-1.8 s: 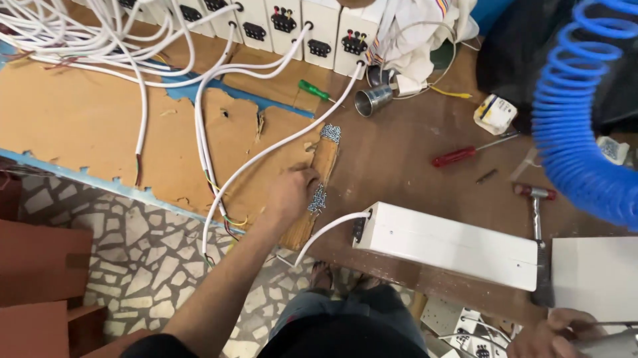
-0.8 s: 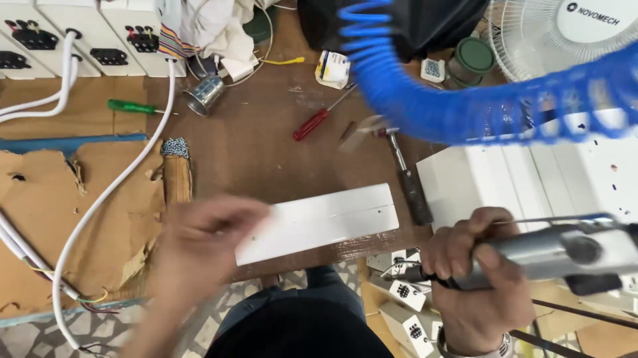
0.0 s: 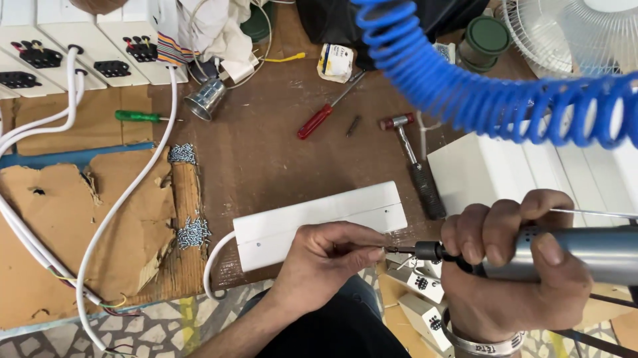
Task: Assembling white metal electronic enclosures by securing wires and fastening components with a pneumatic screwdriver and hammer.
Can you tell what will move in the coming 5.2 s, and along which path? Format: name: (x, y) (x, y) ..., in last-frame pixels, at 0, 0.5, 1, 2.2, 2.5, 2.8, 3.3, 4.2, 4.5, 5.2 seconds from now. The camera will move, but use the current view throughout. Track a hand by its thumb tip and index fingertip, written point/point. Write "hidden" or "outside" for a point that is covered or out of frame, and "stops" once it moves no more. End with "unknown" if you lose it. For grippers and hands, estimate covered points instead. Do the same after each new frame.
white metal enclosure: (319, 224) (319, 224) (311, 217) (311, 217) (312, 220) (316, 219) (319, 219) (318, 221) (320, 242) (325, 236)
silver pneumatic screwdriver with blue coiled hose: (558, 255) (540, 254) (494, 226) (491, 212) (485, 203) (486, 190) (474, 172) (394, 187) (380, 188) (380, 188)
left hand: (377, 256)/(383, 244) (382, 237)/(389, 198) (379, 210)/(377, 160) (378, 208)/(370, 152) (382, 210)/(370, 152) (379, 212)/(374, 154) (380, 212)/(382, 154) (272, 261)/(241, 218) (279, 280)/(240, 227) (276, 283)/(246, 227)
right hand: (551, 247)/(524, 227) (474, 234)/(471, 216) (420, 196)/(437, 179) (401, 187)/(415, 168) (399, 189)/(412, 165) (404, 187)/(411, 162) (413, 183)/(414, 168) (397, 210)/(422, 178) (401, 199)/(404, 191) (368, 257)/(375, 195)

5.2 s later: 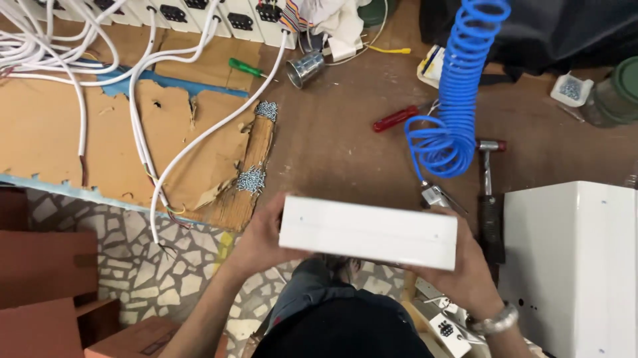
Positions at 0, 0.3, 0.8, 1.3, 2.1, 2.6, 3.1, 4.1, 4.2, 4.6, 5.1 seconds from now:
white metal enclosure: (368, 233) (361, 230) (363, 231) (362, 233) (379, 267) (381, 296) outside outside outside outside outside
left hand: (309, 256)/(300, 198) (305, 253)/(296, 194) (308, 254)/(296, 198) (307, 249)/(299, 202) (319, 300)/(361, 238) (400, 319)/(444, 249) (548, 305)/(560, 273) (601, 257)/(555, 244) (600, 255)/(555, 243) (594, 204)/(581, 174) outside
right hand: (404, 268)/(432, 209) (401, 266)/(425, 211) (403, 267)/(428, 210) (402, 270)/(441, 212) (378, 281)/(398, 272) (352, 321)/(354, 309) outside outside outside outside outside

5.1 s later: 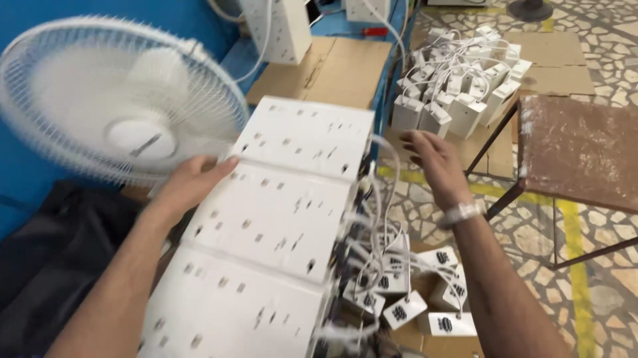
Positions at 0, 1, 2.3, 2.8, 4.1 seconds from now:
white metal enclosure: (234, 313) (234, 313) (234, 313) (234, 313) (230, 299)
white metal enclosure: (269, 221) (269, 221) (260, 238) (260, 229) (262, 222)
white metal enclosure: (303, 137) (290, 156) (292, 141) stops
left hand: (235, 165)/(216, 165) (236, 179)/(230, 176) (220, 201)/(212, 211) (222, 196)/(215, 204) (109, 312)/(153, 280)
right hand: (415, 135)/(400, 138) (358, 157)/(350, 140) (318, 295)/(329, 226) (320, 288)/(328, 221) (321, 285)/(320, 300)

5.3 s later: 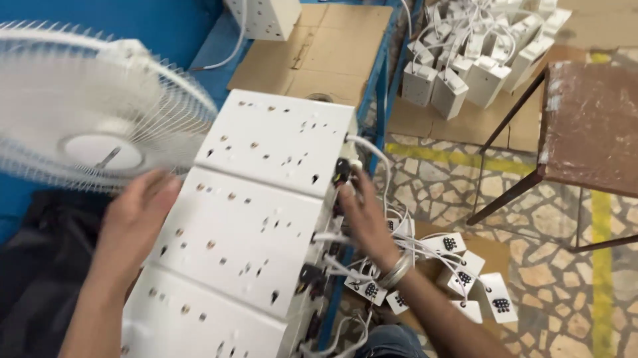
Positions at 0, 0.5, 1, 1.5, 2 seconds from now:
left hand: (164, 184)/(154, 173) (227, 166)/(213, 155) (228, 165)/(215, 154) (211, 187)/(200, 170) (209, 180)/(205, 167)
right hand: (342, 193)/(350, 168) (323, 198)/(349, 164) (319, 199)/(348, 160) (326, 220)/(348, 168) (327, 214)/(347, 169)

